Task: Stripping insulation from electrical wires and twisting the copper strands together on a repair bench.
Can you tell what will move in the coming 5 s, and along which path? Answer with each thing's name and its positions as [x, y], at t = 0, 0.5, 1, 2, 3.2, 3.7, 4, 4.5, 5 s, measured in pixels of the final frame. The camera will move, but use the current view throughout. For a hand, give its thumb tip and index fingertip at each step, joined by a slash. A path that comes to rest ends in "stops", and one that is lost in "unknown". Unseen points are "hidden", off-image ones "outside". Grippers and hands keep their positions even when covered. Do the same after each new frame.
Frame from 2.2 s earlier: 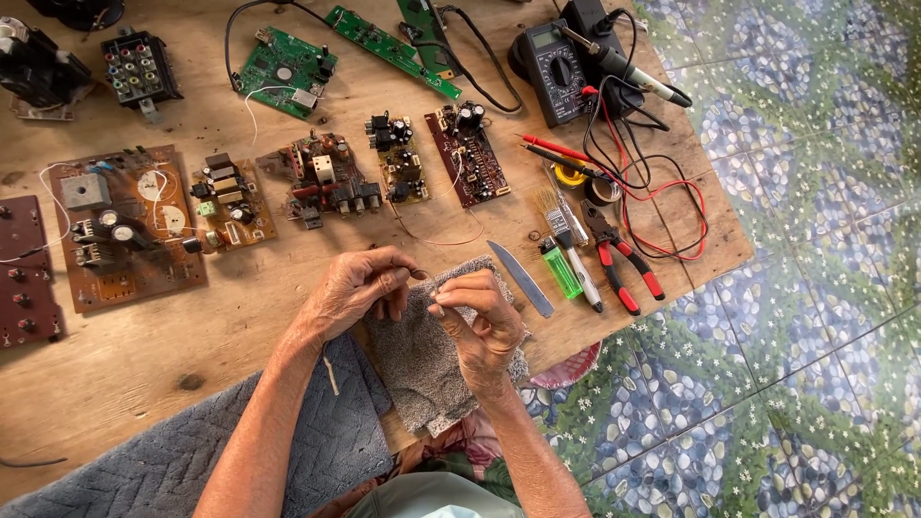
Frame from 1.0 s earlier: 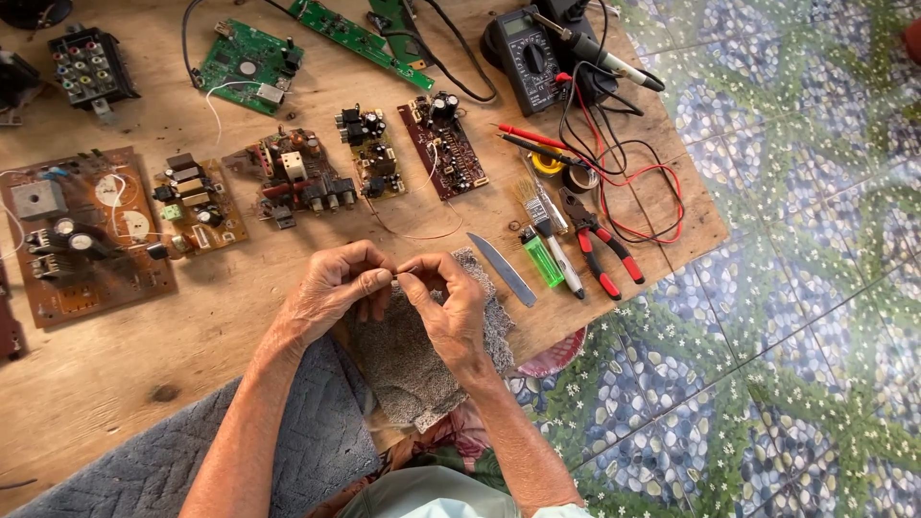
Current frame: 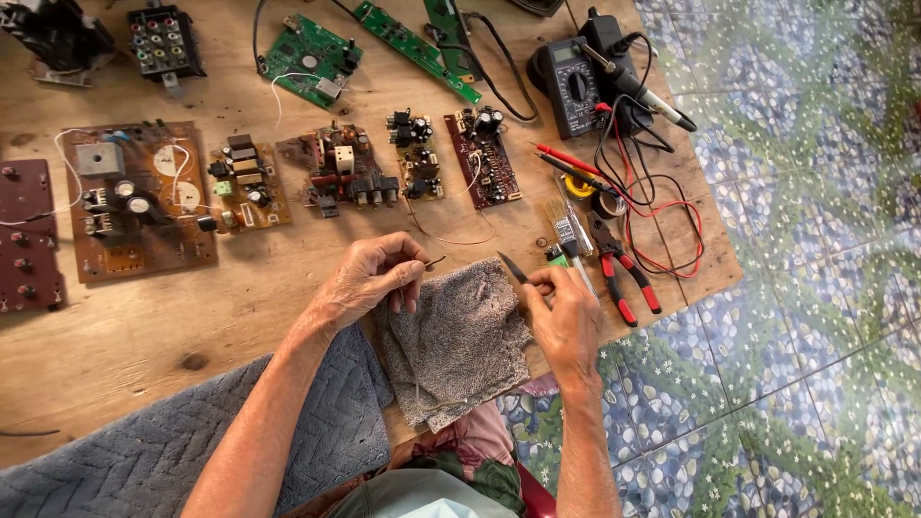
short grey insulated wire: [394, 334] [393, 329] [391, 325] [385, 324] [384, 338] [390, 326] [389, 325] [333, 357] [325, 361]
flat steel knife blade: [522, 279] [442, 274] [428, 270] [420, 264] stops
left hand: [424, 265]/[426, 270] [420, 259]/[422, 262] [418, 255]/[418, 258] [415, 251]/[409, 253] [418, 257]/[411, 261] [416, 250]/[419, 257] [419, 252]/[414, 246] stops
right hand: [528, 288]/[532, 284] [453, 281]/[447, 265] [424, 278]/[427, 245] [415, 269]/[419, 242] stops

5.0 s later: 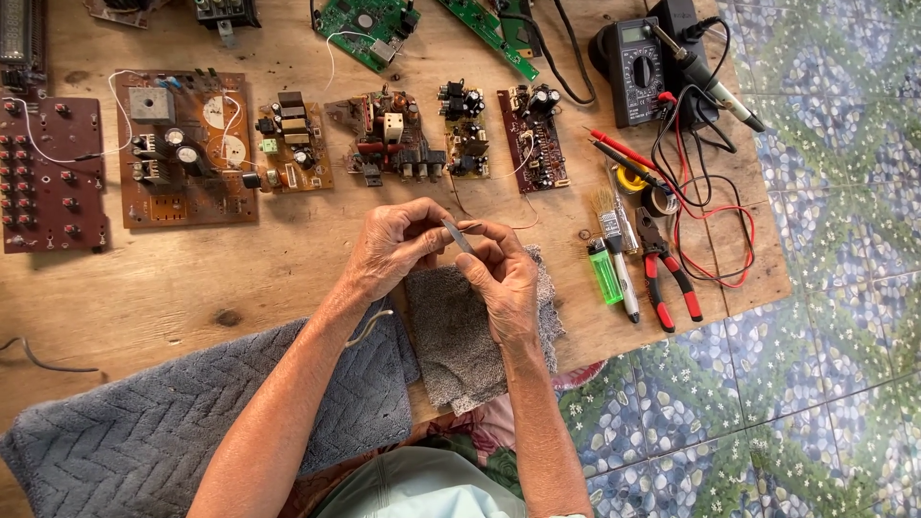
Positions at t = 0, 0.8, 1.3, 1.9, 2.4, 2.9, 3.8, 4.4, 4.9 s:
short grey insulated wire: [360, 335] [398, 327] [393, 326] [419, 319] [419, 319] [424, 331] [334, 333] [325, 319] [343, 327]
left hand: [457, 232]/[454, 231] [462, 234]/[458, 238] [467, 237]/[460, 237] [457, 228]/[455, 231] [456, 228]/[455, 226] [454, 229]/[451, 232] [451, 237]/[443, 248] stops

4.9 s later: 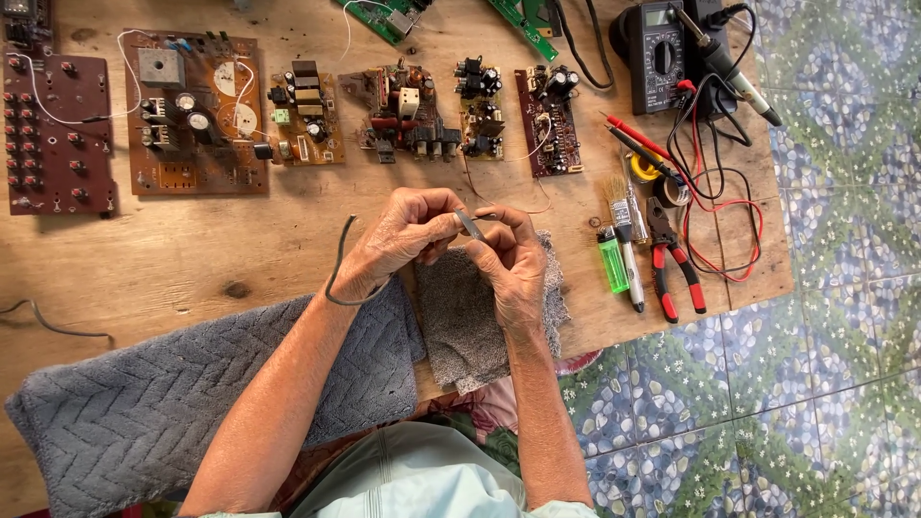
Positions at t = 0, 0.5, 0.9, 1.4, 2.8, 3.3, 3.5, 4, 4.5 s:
short grey insulated wire: [354, 302] [392, 305] [404, 292] [417, 307] [446, 306] [446, 306] [439, 299] stops
left hand: [470, 218]/[458, 234] [475, 216]/[468, 226] [472, 215]/[465, 215] [476, 213]/[468, 216] [461, 217]/[458, 214] [469, 214]/[464, 216] [472, 208]/[468, 216] [475, 209]/[469, 221] [469, 208]/[466, 209]

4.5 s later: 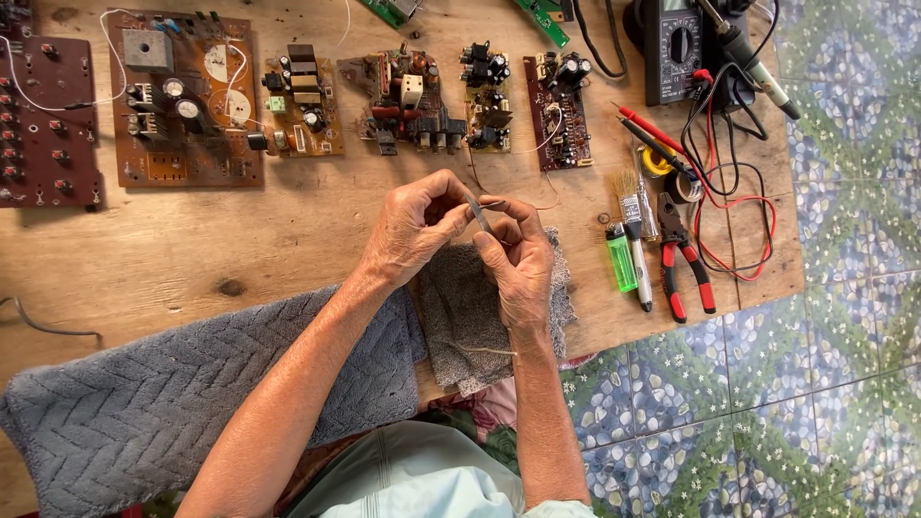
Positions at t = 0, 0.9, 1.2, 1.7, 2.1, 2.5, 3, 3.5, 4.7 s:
short grey insulated wire: [443, 299] [394, 308] [385, 309] [394, 309] [404, 314] [384, 315] [373, 307] [360, 271] [419, 137]
flat steel knife blade: [485, 224] [483, 222] [483, 222] [482, 224] [486, 221] [486, 221] [487, 223] [498, 221] [504, 222]
left hand: [474, 204]/[471, 205] [478, 203]/[473, 203] [476, 204]/[472, 209] [479, 203]/[474, 213] [478, 207]/[473, 216] [474, 202]/[475, 212] [476, 214]/[477, 218] [469, 201]/[473, 231] [482, 204]/[481, 207]
right hand: [477, 229]/[488, 199] [475, 229]/[487, 196] [476, 229]/[486, 200] [475, 230]/[486, 203] [476, 226]/[490, 203] [478, 224]/[491, 201] [480, 228]/[490, 204] [497, 231]/[505, 209] [502, 229]/[504, 204]

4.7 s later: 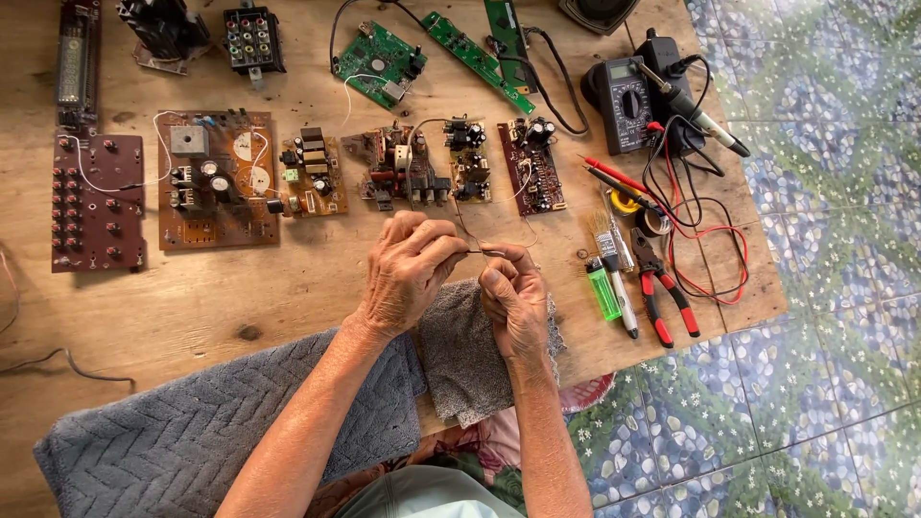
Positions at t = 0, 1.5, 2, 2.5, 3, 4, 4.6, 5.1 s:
short grey insulated wire: [407, 194] [370, 233] [368, 232] [364, 231] [368, 233] [382, 228] [389, 233] [387, 234]
right hand: [485, 268]/[486, 246] [467, 269]/[475, 244] stops

